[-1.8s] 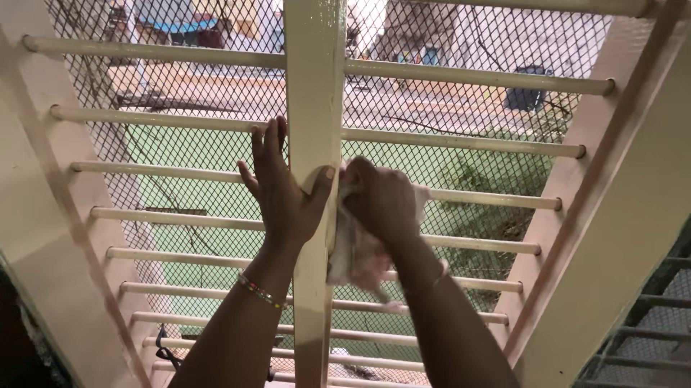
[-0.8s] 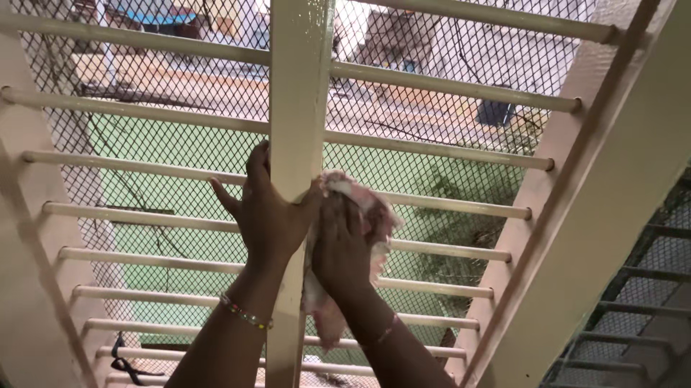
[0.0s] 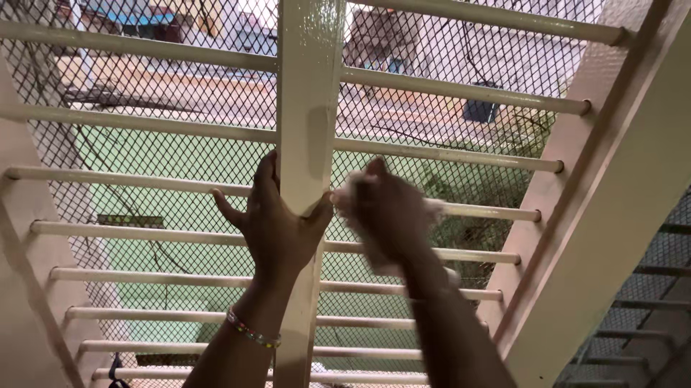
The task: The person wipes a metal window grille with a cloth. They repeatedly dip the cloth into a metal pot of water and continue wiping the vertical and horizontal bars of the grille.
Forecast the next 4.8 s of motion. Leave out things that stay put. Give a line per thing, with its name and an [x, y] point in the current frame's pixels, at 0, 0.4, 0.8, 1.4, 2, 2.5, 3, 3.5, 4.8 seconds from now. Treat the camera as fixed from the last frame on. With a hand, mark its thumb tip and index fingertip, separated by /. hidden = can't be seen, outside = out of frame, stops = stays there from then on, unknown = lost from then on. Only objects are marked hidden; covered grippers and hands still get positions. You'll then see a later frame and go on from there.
pink and white cloth: [383, 221] [368, 240] [379, 258] [359, 254] [374, 271] [405, 220] [474, 263] [541, 278] [496, 283]
left hand: [334, 196]/[272, 151] [335, 194]/[275, 150] [333, 197]/[275, 150] [334, 194]/[278, 154] [341, 201]/[279, 157] [372, 234]/[369, 209] [419, 222]/[404, 205] [416, 229]/[401, 222] [397, 226]/[398, 213]
right hand: [336, 196]/[360, 180] [337, 217]/[341, 207] [376, 205]/[375, 200] [334, 202]/[337, 194] [367, 198]/[373, 206] [341, 224]/[347, 204] [464, 237]/[475, 214] [543, 231]/[549, 214] [501, 282]/[513, 245]

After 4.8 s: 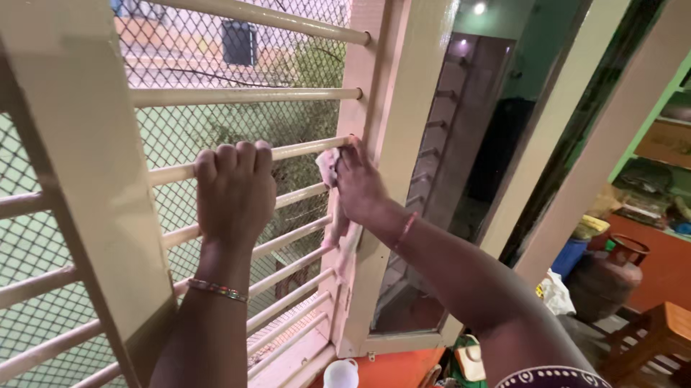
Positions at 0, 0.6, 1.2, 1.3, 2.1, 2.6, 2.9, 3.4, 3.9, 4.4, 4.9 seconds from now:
pink and white cloth: [337, 194] [337, 214] [353, 198] [354, 229] [382, 222] [260, 198] [306, 203] [178, 253] [165, 229] [184, 235] [156, 256]
left hand: [260, 166]/[257, 153] [258, 164]/[255, 155] [259, 166]/[255, 154] [261, 170]/[257, 148] [270, 217]/[273, 189] [271, 227]/[255, 208] [263, 231]/[262, 206] [88, 230]/[2, 198] [135, 230]/outside [142, 249]/outside [77, 250]/outside
right hand: [341, 191]/[339, 161] [347, 193]/[343, 171] [358, 169]/[367, 142] [351, 207]/[358, 183] [377, 170]/[376, 168] [253, 217]/[254, 193] [297, 193]/[294, 175] [129, 212]/[151, 229] [155, 267]/[148, 216] [185, 247]/[162, 227] [136, 322]/[161, 256]

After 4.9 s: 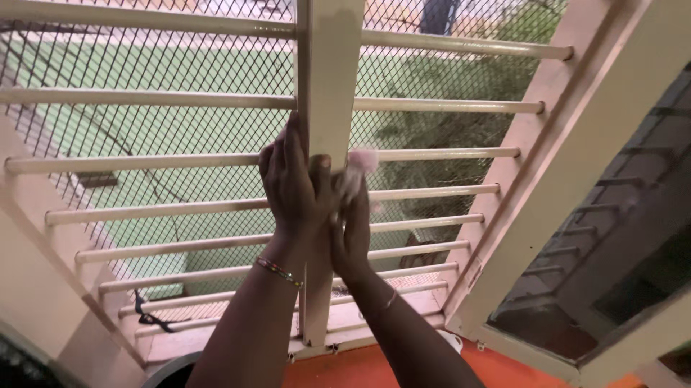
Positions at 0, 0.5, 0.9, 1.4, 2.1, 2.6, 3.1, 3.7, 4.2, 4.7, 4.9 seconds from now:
pink and white cloth: [356, 172] [350, 162] [345, 143] [380, 163] [355, 141] [353, 147] [375, 175] [370, 137] [366, 148] [363, 215] [409, 156]
left hand: [324, 153]/[291, 114] [325, 143]/[296, 104] [325, 141]/[294, 102] [324, 145]/[292, 105] [330, 145]/[295, 108] [332, 144]/[299, 106] [334, 140]/[302, 103] [335, 144]/[301, 105] [333, 141]/[295, 107] [329, 147]/[301, 117] [349, 165]/[339, 144]
right hand: [336, 210]/[358, 174] [349, 188]/[353, 145] [346, 166]/[357, 115] [391, 159]/[396, 154] [358, 158]/[351, 116] [357, 154]/[345, 129] [350, 220]/[352, 169] [346, 173]/[347, 131] [364, 171]/[361, 131] [379, 221]/[364, 218] [398, 191]/[400, 156]

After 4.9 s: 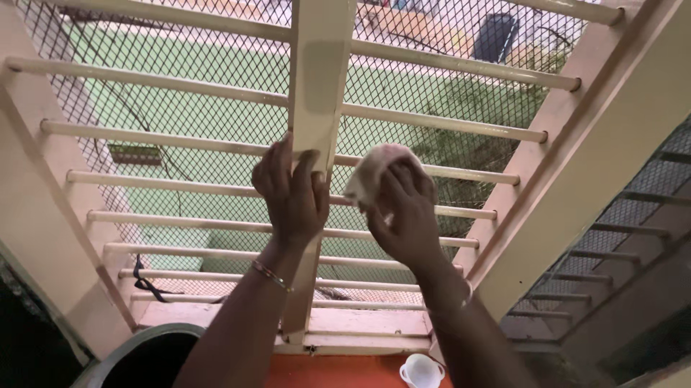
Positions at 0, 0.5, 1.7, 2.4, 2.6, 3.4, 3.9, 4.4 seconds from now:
pink and white cloth: [378, 172] [405, 165] [473, 187] [489, 223] [527, 169] [502, 168] [497, 167] [469, 193]
left hand: [318, 172]/[312, 151] [338, 196]/[343, 188] [351, 178]/[352, 155] stops
right hand: [363, 204]/[369, 170] [327, 162]/[334, 151] [448, 198]/[479, 180] [468, 248]/[487, 222] [496, 187]/[524, 165] [479, 184]/[479, 174] [484, 188]/[478, 165] [460, 213]/[467, 187]

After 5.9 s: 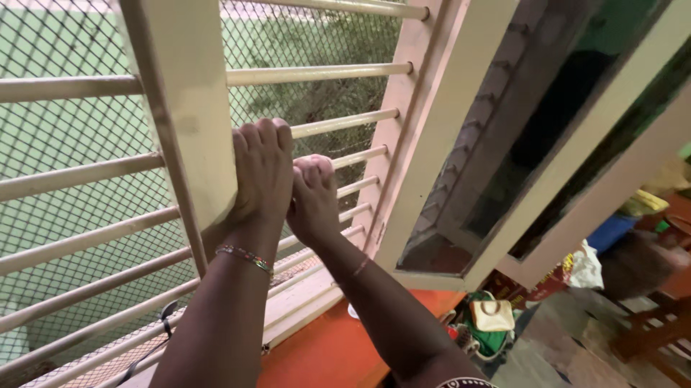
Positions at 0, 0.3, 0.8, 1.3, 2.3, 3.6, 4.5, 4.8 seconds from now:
pink and white cloth: [314, 167] [356, 158] [311, 180] [279, 198] [283, 197] [348, 157] [392, 185] [309, 203]
left hand: [276, 153]/[267, 125] [274, 153]/[268, 125] [300, 167]/[292, 135] [250, 188]/[184, 174] [251, 192]/[177, 172] [326, 171]/[302, 174] [330, 168]/[311, 170] [283, 195]/[291, 176]
right hand: [288, 190]/[288, 174] [350, 158]/[357, 143] [274, 227]/[277, 182] [265, 190]/[256, 172] [258, 186]/[251, 181] [331, 176]/[337, 150] [367, 189]/[368, 171] [290, 230]/[291, 198]

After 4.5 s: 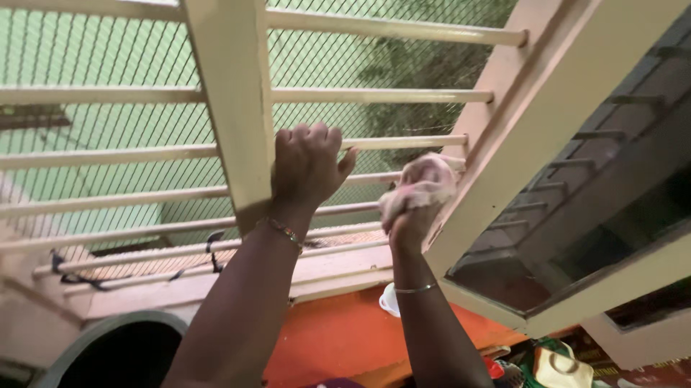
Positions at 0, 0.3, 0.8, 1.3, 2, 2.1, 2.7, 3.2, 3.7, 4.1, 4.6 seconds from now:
pink and white cloth: [419, 189] [330, 180] [288, 178] [302, 184] [355, 182] [344, 187] [374, 180] [380, 179] [455, 137] [395, 215] [392, 205]
left hand: [353, 151]/[333, 148] [271, 167]/[279, 150] [262, 166]/[212, 134] [259, 171]/[214, 147] [285, 211]/[293, 185] [283, 219]/[295, 188] [300, 185]/[299, 180] [307, 188]/[304, 189] [304, 187]/[302, 186] [301, 181]/[303, 179] [305, 181]/[305, 179]
right hand: [389, 184]/[398, 165] [305, 200]/[312, 169] [275, 154]/[286, 168] [287, 184]/[301, 183] [340, 184]/[343, 172] [305, 185]/[308, 172] [362, 179]/[369, 165] [383, 188]/[388, 172] [426, 162]/[431, 123] [397, 221]/[401, 189] [379, 220]/[386, 194]

